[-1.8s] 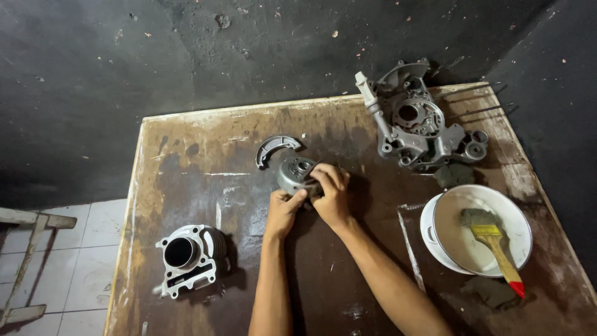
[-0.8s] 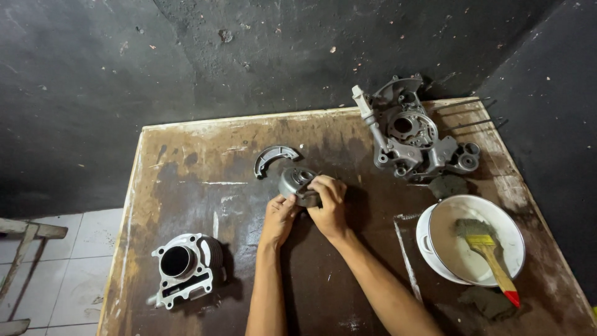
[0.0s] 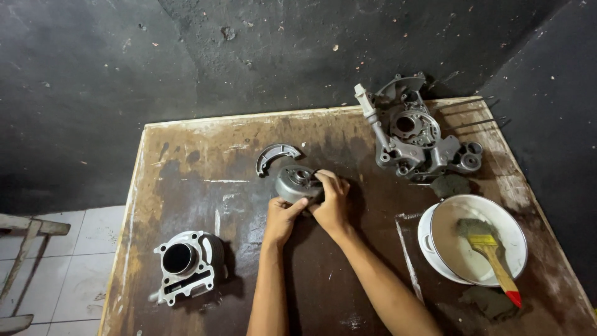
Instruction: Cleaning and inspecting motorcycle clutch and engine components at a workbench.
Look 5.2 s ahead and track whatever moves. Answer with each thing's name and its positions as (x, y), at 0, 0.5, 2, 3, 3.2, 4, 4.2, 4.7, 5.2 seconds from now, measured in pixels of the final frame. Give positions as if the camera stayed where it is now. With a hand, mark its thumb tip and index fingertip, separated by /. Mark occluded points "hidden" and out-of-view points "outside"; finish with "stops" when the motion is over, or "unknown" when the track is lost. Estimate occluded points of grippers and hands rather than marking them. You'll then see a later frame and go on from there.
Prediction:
left hand: (305, 201)/(306, 198) (289, 192)/(298, 195) (280, 189)/(292, 198) (285, 190)/(293, 197) (288, 188)/(295, 183) (301, 199)/(298, 191) stops
right hand: (308, 197)/(316, 176) (318, 193)/(316, 176) (308, 196)/(311, 189) (319, 194)/(318, 177) (321, 195)/(319, 177) (312, 192)/(315, 184) (312, 193)/(319, 177) (307, 199)/(311, 181) (320, 189)/(317, 174)

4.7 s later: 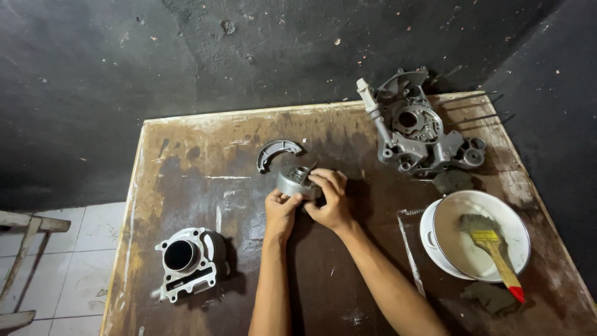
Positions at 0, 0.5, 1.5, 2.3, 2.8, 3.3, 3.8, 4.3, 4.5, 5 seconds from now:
left hand: (299, 195)/(296, 185) (304, 197)/(300, 186) (313, 201)/(306, 190) (293, 196)/(300, 192) (302, 197)/(304, 191) (304, 196)/(305, 197) stops
right hand: (307, 195)/(311, 177) (320, 185)/(317, 170) (313, 190)/(318, 176) (304, 191)/(315, 176) (309, 194)/(316, 178) (313, 186)/(318, 172) (309, 196)/(313, 177) (311, 187)/(317, 171) (303, 203)/(311, 176) (300, 202)/(315, 174)

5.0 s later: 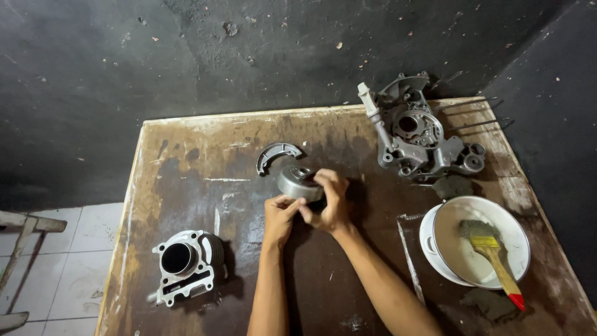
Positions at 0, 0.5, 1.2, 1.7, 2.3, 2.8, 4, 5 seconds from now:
small dark piece of sandpaper: (312, 180) (318, 180) (315, 183) (407, 157) (430, 211) (442, 240) (467, 240) (469, 219)
right hand: (300, 205)/(315, 177) (314, 187)/(321, 170) (314, 191)/(316, 178) (411, 169)/(411, 161) (449, 232)/(449, 222) (456, 250)/(454, 253) (460, 257)/(463, 253) (466, 234)/(462, 215)

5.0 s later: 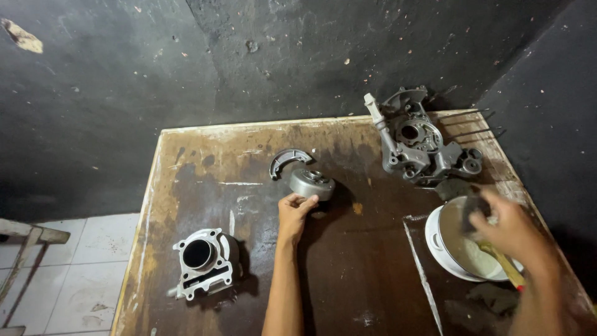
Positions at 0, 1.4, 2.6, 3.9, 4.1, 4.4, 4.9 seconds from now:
small dark piece of sandpaper: (474, 210) (328, 193) (329, 188) (326, 189) (329, 184) (328, 183) (321, 196)
left hand: (316, 198)/(313, 198) (309, 197)/(316, 198) (304, 194)/(310, 199) (305, 196)/(312, 197) stops
right hand: (472, 223)/(467, 208) (328, 195)/(329, 189) (320, 197)/(330, 183) (329, 198)/(327, 186) (327, 200)/(330, 181) (329, 199)/(329, 182) (328, 197)/(327, 188)

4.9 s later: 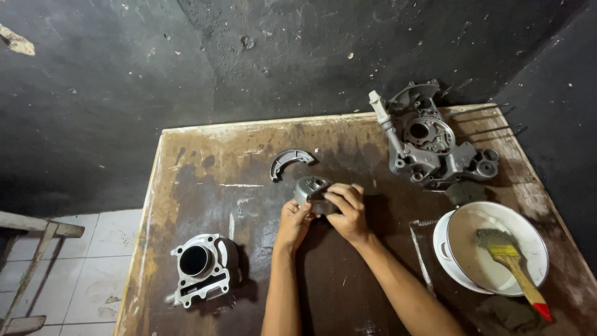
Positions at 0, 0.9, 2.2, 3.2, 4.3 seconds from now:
small dark piece of sandpaper: (323, 200) (325, 200) (328, 198) (325, 199) (336, 182)
left hand: (308, 202)/(314, 201) (308, 201)/(314, 199) (310, 200)/(315, 198) (309, 201)/(313, 199) (302, 197)/(303, 208)
right hand: (331, 201)/(328, 192) (330, 205)/(329, 195) (332, 204)/(331, 196) (326, 202)/(328, 191) (334, 194)/(336, 178)

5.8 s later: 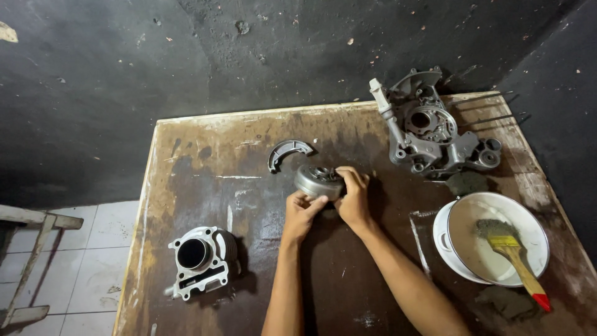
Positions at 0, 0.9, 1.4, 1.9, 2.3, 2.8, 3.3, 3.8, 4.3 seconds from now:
round metal clutch drum: (318, 183) (310, 182) (303, 184) stops
small dark piece of sandpaper: (337, 177) (325, 184) (325, 190) (324, 182) (321, 193) (327, 182) (324, 185) (323, 182) (332, 170)
left hand: (325, 199)/(324, 192) (314, 195)/(314, 189) (303, 195)/(302, 184) (300, 196)/(300, 185) (297, 195)/(299, 188) (298, 194)/(300, 189) (294, 192)/(298, 188) (287, 190)/(295, 187) (286, 191)/(295, 188)
right hand: (336, 192)/(338, 174) (320, 206)/(326, 180) (323, 200)/(326, 183) (318, 196)/(324, 178) (317, 208)/(321, 186) (317, 193)/(326, 176) (316, 208)/(321, 188) (316, 198)/(322, 189) (320, 191)/(325, 178)

